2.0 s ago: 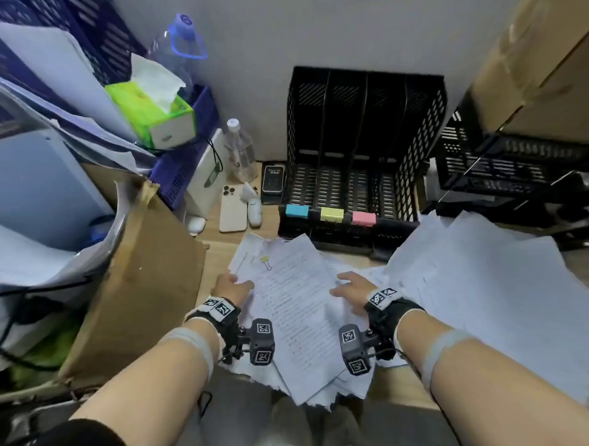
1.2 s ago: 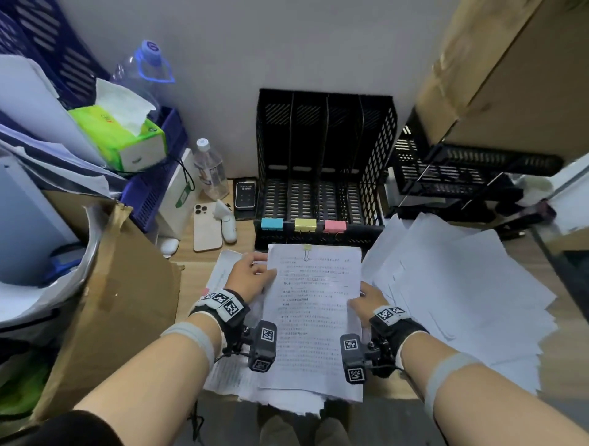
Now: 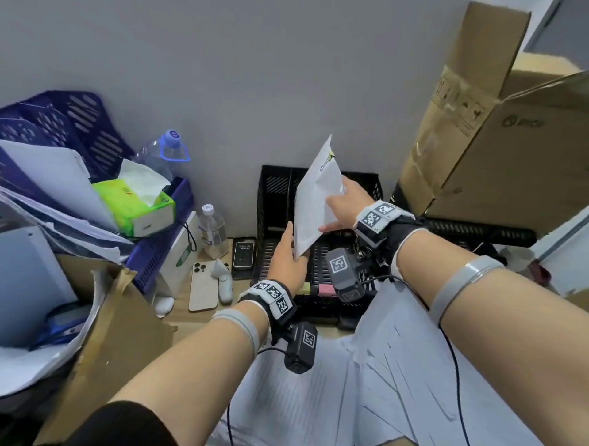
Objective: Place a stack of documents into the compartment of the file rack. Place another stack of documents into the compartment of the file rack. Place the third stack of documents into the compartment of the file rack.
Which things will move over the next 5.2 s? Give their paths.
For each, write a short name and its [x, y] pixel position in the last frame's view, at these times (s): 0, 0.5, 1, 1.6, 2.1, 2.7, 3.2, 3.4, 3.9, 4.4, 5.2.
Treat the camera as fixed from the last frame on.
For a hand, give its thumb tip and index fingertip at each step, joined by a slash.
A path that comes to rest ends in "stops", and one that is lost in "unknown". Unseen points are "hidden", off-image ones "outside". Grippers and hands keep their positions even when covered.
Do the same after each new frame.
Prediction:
text document stack with yellow clip: [316, 198] [305, 243] stops
text document stack with pink clip: [294, 391] [294, 391] [294, 391] [276, 383] [326, 390] [343, 268] [375, 210] [374, 213] [350, 219] [338, 229] [338, 229]
left hand: [306, 250]/[290, 221] [254, 297]/[256, 296] [220, 389]/[215, 382] [237, 343]/[242, 348] [291, 345]/[286, 336] [318, 282]/[323, 292] [370, 276]/[343, 235] [371, 286]/[333, 248] [334, 268]/[319, 245] [254, 308]/[257, 307] [244, 401]/[228, 392]
right hand: [314, 202]/[327, 191] [301, 279]/[303, 280] [295, 364]/[295, 344] [308, 352]/[315, 317] [360, 355]/[357, 351] [355, 258]/[383, 239] [386, 214]/[373, 201] [382, 210]/[370, 202] [356, 234]/[350, 238] [313, 311]/[311, 320] [290, 376]/[294, 356]

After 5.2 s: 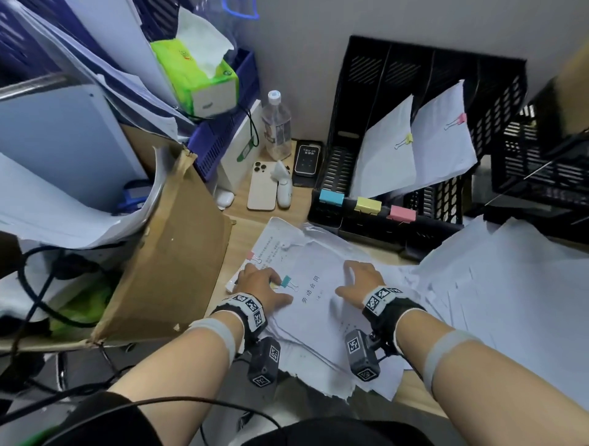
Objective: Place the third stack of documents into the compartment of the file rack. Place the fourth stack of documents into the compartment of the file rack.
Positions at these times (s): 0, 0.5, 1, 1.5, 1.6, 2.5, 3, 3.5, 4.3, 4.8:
title-page document stack with blue clip: [322, 308] [334, 287] [340, 265] [302, 100] [318, 79] [339, 138] [358, 123] stops
table form stack with yellow clip: hidden hidden hidden [337, 304] [337, 304] [337, 304] [337, 304] [337, 304] [308, 298] [355, 305]
left hand: [292, 299]/[278, 288] [303, 257]/[307, 253] [314, 235]/[309, 225] [280, 138]/[283, 135] [292, 119]/[301, 115] [312, 188]/[312, 178] [272, 286]/[269, 280] [273, 302]/[273, 273] [273, 276]/[281, 266] [323, 247]/[318, 226]
right hand: [340, 289]/[347, 272] [356, 271]/[368, 237] [396, 228]/[388, 235] [333, 81]/[356, 61] [324, 48]/[348, 28] [353, 134]/[346, 131] [324, 276]/[328, 270] [323, 286]/[327, 273] [335, 278]/[343, 250] [402, 276]/[394, 273]

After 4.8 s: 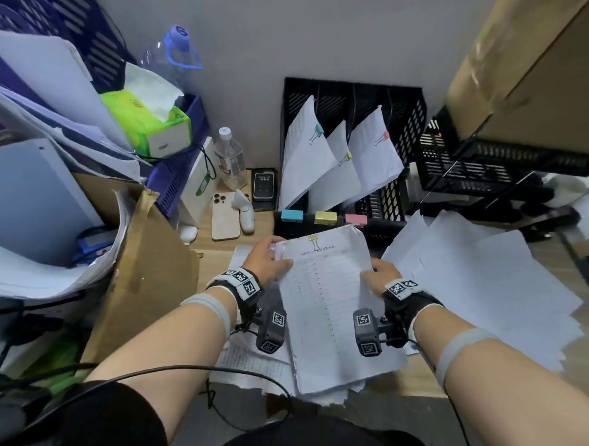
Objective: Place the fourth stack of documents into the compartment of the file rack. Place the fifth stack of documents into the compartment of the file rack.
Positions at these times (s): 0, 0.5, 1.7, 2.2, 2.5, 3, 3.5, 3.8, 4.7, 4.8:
table form stack with yellow clip: [331, 308] [344, 240] [376, 142] [336, 140] [329, 143] [335, 169] stops
dense-print document stack with blue clip: hidden [302, 320] [302, 320] [302, 320] [302, 320] [302, 320] [302, 320] [295, 309] [314, 292] [315, 277]
left hand: [293, 261]/[285, 243] [322, 246]/[317, 245] [318, 170]/[317, 158] [316, 151]/[315, 151] [315, 152]/[318, 151] [298, 224]/[286, 229] [241, 301]/[237, 306] [250, 316]/[247, 304] [281, 275]/[279, 271] [285, 271]/[283, 272]
right hand: [367, 274]/[359, 273] [386, 223]/[380, 221] [391, 130]/[380, 121] [344, 151]/[343, 158] [342, 162]/[341, 175] [321, 236]/[315, 242] [308, 290]/[309, 278] [307, 290]/[315, 271] [364, 258]/[360, 259] [367, 244]/[361, 246]

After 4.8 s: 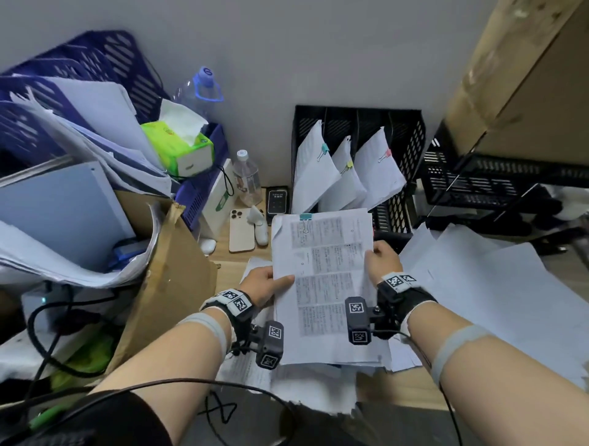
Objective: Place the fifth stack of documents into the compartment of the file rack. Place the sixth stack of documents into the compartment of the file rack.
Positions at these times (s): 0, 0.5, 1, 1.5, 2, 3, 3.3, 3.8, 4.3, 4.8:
dense-print document stack with blue clip: [325, 285] [357, 141] [375, 147] [333, 142] [330, 159] [307, 180] stops
black-striped document stack with pink clip: hidden [303, 313] [303, 313] [303, 313] [303, 313] [303, 313] [303, 313] [294, 299] [361, 305] [396, 229]
left hand: [295, 277]/[293, 278] [331, 179]/[337, 178] [334, 190]/[335, 167] [284, 174]/[289, 161] [277, 180]/[281, 169] [240, 290]/[236, 285] [234, 316]/[230, 312] [253, 262]/[255, 259] [322, 271]/[318, 267] [372, 240]/[373, 241]
right hand: [372, 252]/[367, 254] [314, 148]/[331, 142] [386, 128]/[386, 113] [342, 129]/[338, 117] [337, 148]/[330, 126] [311, 278]/[311, 284] [312, 299]/[311, 293] [324, 276]/[332, 251] [406, 293]/[392, 286] [444, 222]/[451, 209]

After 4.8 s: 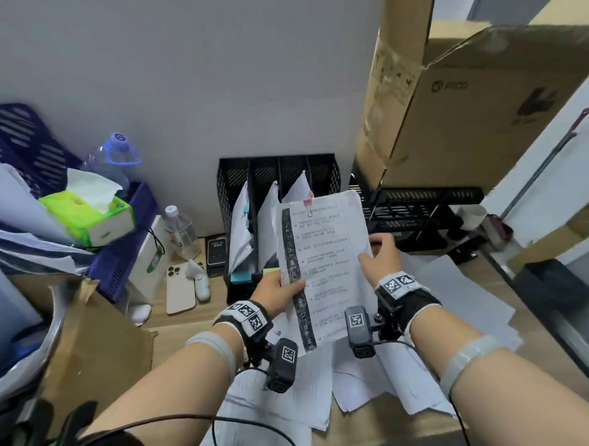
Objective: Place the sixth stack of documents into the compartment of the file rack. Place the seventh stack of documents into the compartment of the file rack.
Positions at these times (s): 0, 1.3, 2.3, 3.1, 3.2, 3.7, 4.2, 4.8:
black-striped document stack with pink clip: [327, 267] [310, 180] [300, 205] stops
illustrated document stack with yellow clip: [299, 386] [299, 386] [299, 386] [270, 364] [277, 359] [293, 342] [282, 261] [323, 216]
left hand: [304, 283]/[306, 283] [285, 221]/[284, 210] [246, 307]/[241, 314] [219, 335]/[216, 328] [230, 330]/[223, 323] [266, 334]/[262, 329] [261, 278]/[267, 284] [288, 242]/[291, 215]
right hand: [364, 255]/[369, 241] [316, 195]/[308, 177] [288, 320]/[286, 313] [294, 325]/[289, 324] [302, 322]/[296, 318] [326, 315]/[321, 311] [276, 263]/[306, 240] [330, 200]/[322, 191]

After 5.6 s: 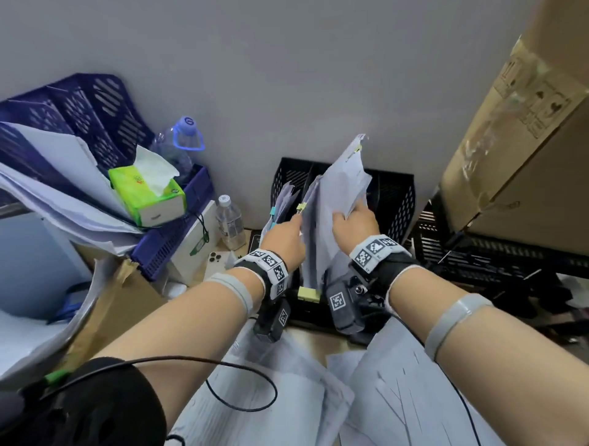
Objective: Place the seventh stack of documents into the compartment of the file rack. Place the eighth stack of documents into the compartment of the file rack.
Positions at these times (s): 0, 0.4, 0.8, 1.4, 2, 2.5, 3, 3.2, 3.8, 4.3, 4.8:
illustrated document stack with yellow clip: [339, 202] [331, 222] [322, 232] [332, 242] stops
worn document stack with pink clip: [253, 405] [253, 405] [253, 405] [253, 405] [232, 441] [293, 392] [340, 373] [362, 320] [427, 278] [386, 236] [376, 209]
left hand: [297, 239]/[299, 231] [303, 241]/[296, 231] [311, 256]/[313, 243] [202, 376]/[194, 361] [190, 395]/[195, 392] [251, 350]/[250, 344] [318, 357]/[319, 350] [338, 311]/[334, 321] [381, 264]/[391, 231] [332, 246]/[337, 229] [335, 242]/[337, 234]
right hand: [338, 213]/[344, 197] [330, 255]/[330, 263] [313, 266]/[313, 278] [265, 386]/[269, 366] [262, 400]/[272, 372] [343, 368]/[337, 368] [390, 366]/[381, 357] [396, 322]/[433, 312] [432, 283]/[429, 276] [393, 238]/[393, 229] [362, 249]/[358, 255]

